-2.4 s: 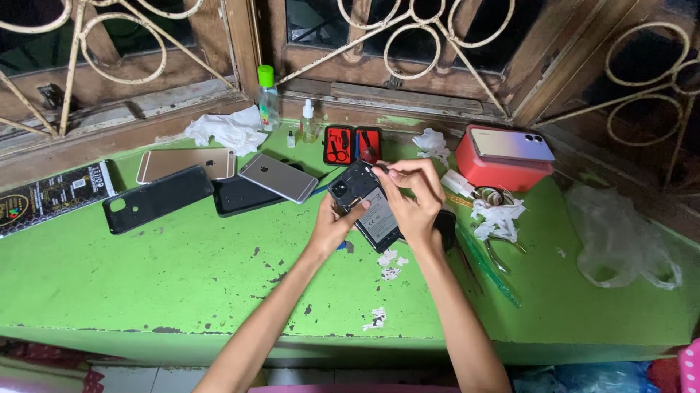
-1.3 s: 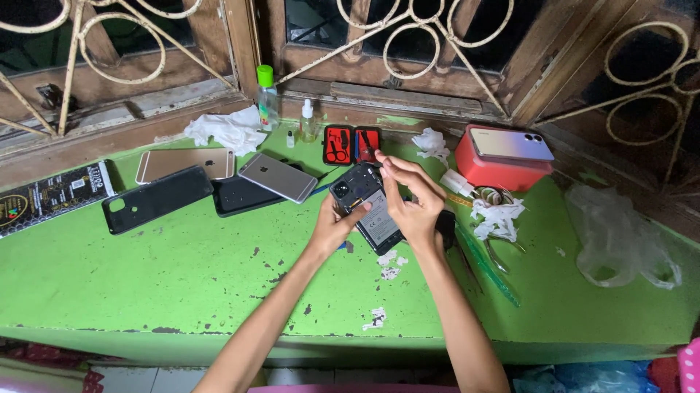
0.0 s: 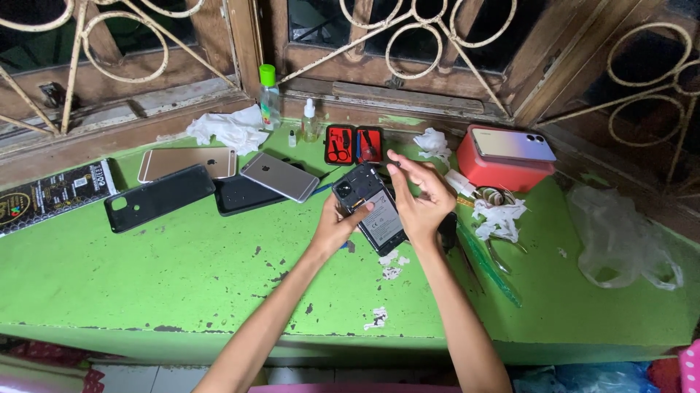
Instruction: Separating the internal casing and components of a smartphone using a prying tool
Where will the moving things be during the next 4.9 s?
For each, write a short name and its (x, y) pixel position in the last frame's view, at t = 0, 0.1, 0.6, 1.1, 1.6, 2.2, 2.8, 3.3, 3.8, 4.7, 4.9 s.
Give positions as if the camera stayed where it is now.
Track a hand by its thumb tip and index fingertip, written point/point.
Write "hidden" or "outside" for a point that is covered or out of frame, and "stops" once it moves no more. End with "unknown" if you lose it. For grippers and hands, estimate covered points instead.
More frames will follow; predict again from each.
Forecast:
thin black-handled metal tool: (392, 164) (391, 164) (389, 164) (388, 167) (392, 164) (396, 165) (396, 167) (410, 165) (402, 171) (398, 174) (398, 176)
right hand: (388, 167)/(395, 160) (391, 168)/(397, 160) (389, 165)/(397, 160) (379, 168)/(391, 164) (389, 166)/(392, 162) (390, 165)/(398, 162) (394, 167)/(405, 163) (407, 167)/(418, 163) (399, 174)/(409, 173) (396, 175)/(404, 177) (396, 175)/(403, 178)

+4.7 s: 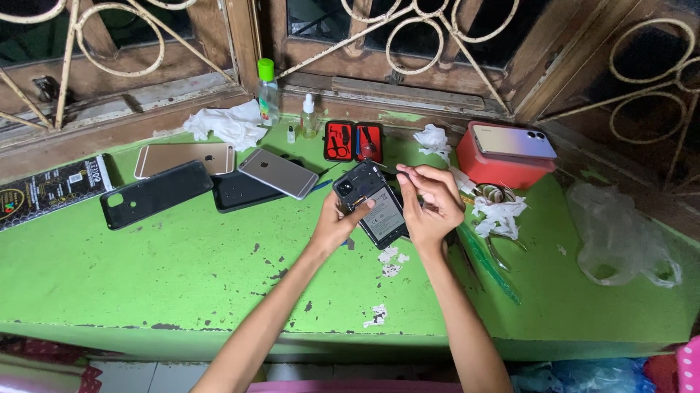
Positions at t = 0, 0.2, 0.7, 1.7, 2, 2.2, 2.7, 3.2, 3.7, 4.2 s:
thin black-handled metal tool: (399, 171) (399, 172) (395, 178) (393, 186) (393, 189) (392, 188) (392, 190) (395, 189) (396, 193) (416, 183)
right hand: (397, 172)/(405, 174) (396, 172)/(404, 175) (391, 175)/(397, 180) (389, 190)/(393, 196) (394, 188)/(395, 194) (389, 186)/(389, 193) (393, 190)/(391, 195) (392, 191)/(396, 194) (394, 193)/(394, 195) (413, 181)/(419, 180)

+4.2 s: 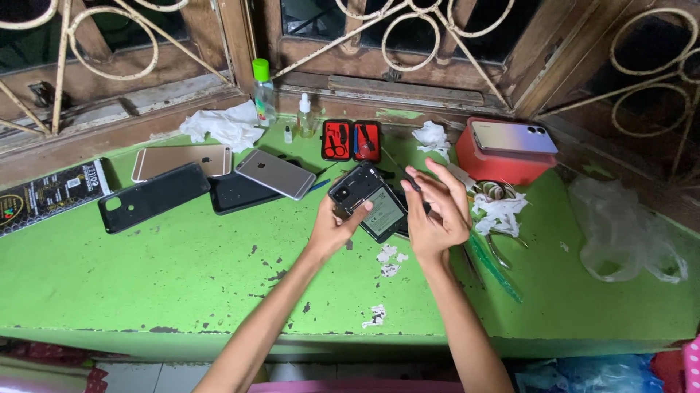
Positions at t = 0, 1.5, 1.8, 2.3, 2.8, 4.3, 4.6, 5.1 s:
thin black-handled metal tool: (411, 182) (396, 191) (395, 190) (382, 187) (381, 185) (392, 193) (393, 194) (397, 203)
left hand: (369, 207)/(365, 182) (376, 208)/(361, 163) stops
right hand: (408, 181)/(414, 179) (386, 181)/(391, 181) (387, 181)/(391, 182) (375, 183)/(377, 186) (378, 186)/(379, 187) (385, 185)/(376, 183) (387, 182)/(379, 181) (382, 187)/(386, 198)

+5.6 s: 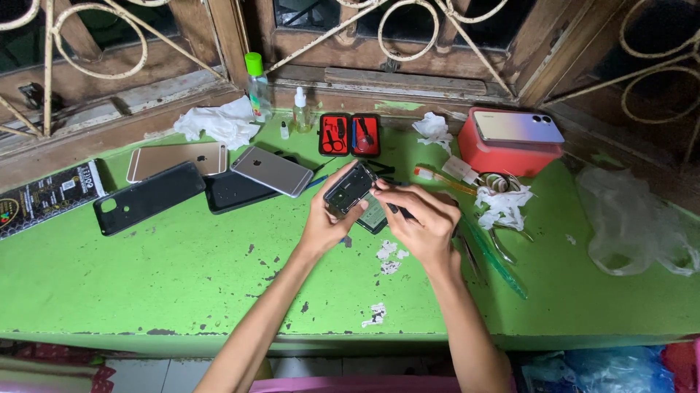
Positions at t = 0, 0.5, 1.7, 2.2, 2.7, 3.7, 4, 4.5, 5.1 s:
thin black-handled metal tool: (394, 203) (396, 182) (368, 182) (370, 174) (374, 187) (373, 198) (373, 200) (371, 204) (370, 198)
left hand: (368, 206)/(358, 160) (370, 208)/(361, 163) (358, 195)/(330, 152) (360, 209)/(343, 166) (369, 211)/(350, 171) (369, 211)/(353, 172) (368, 212)/(353, 173) (366, 213)/(355, 174) (370, 216)/(360, 176)
right hand: (383, 188)/(378, 199) (395, 177)/(385, 188) (363, 185)/(363, 176) (375, 172)/(373, 165) (369, 185)/(371, 179) (368, 192)/(365, 192) (365, 194)/(363, 193) (366, 197)/(359, 196) (368, 194)/(368, 184)

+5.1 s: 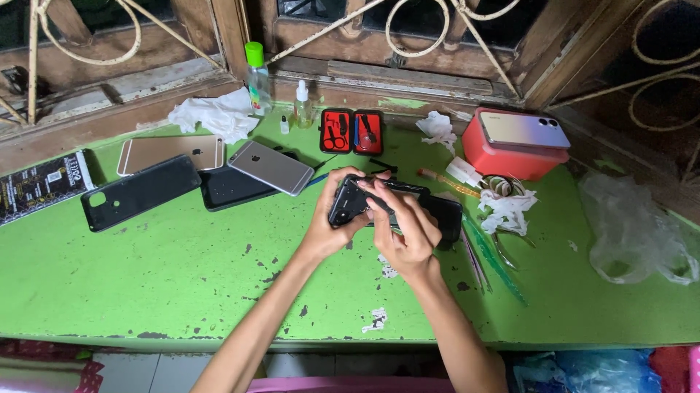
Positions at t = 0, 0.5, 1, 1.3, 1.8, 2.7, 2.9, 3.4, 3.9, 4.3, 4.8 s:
thin black-handled metal tool: (376, 202) (377, 208) (369, 198) (371, 200) (367, 197) (366, 202) (367, 199) (369, 202) (372, 201) (375, 195) (401, 178)
right hand: (374, 198)/(375, 187) (369, 207)/(376, 202) (372, 204)/(377, 210) (373, 208)/(378, 210) (375, 199)/(373, 200) (364, 213)/(376, 225) (368, 213)/(375, 225) (371, 204)/(380, 207) (371, 201)/(375, 197) (377, 197)/(377, 183) (409, 184)/(418, 176)

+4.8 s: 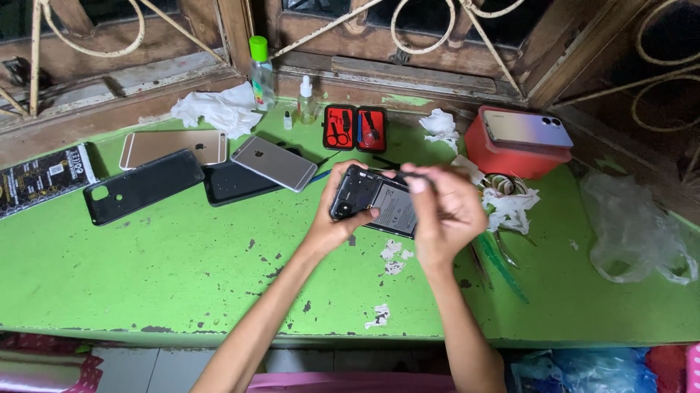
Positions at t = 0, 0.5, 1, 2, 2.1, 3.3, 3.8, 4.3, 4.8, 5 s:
black smartphone with exposed battery: (381, 202) (364, 186) (363, 182) (370, 179) (375, 179) (353, 182) (350, 175) (361, 179) (356, 180) (354, 183)
thin black-handled metal tool: (407, 175) (438, 162) (436, 168) (433, 179) (438, 178) (442, 158) (421, 172) (432, 173) (430, 175) (436, 169)
left hand: (376, 215)/(364, 171) (353, 195)/(332, 143) (365, 211)/(331, 144) (346, 226)/(337, 182) (315, 163)/(351, 157) (340, 182)/(333, 169) (321, 163)/(325, 165) (332, 183)/(345, 157) (345, 196)/(341, 163) (345, 198)/(342, 165)
right hand: (415, 180)/(424, 173) (399, 180)/(425, 138) (377, 218)/(386, 158) (388, 214)/(409, 149) (394, 210)/(414, 146) (442, 160)/(430, 151) (379, 198)/(407, 148) (392, 197)/(417, 150) (389, 196)/(413, 153) (413, 171)/(419, 141)

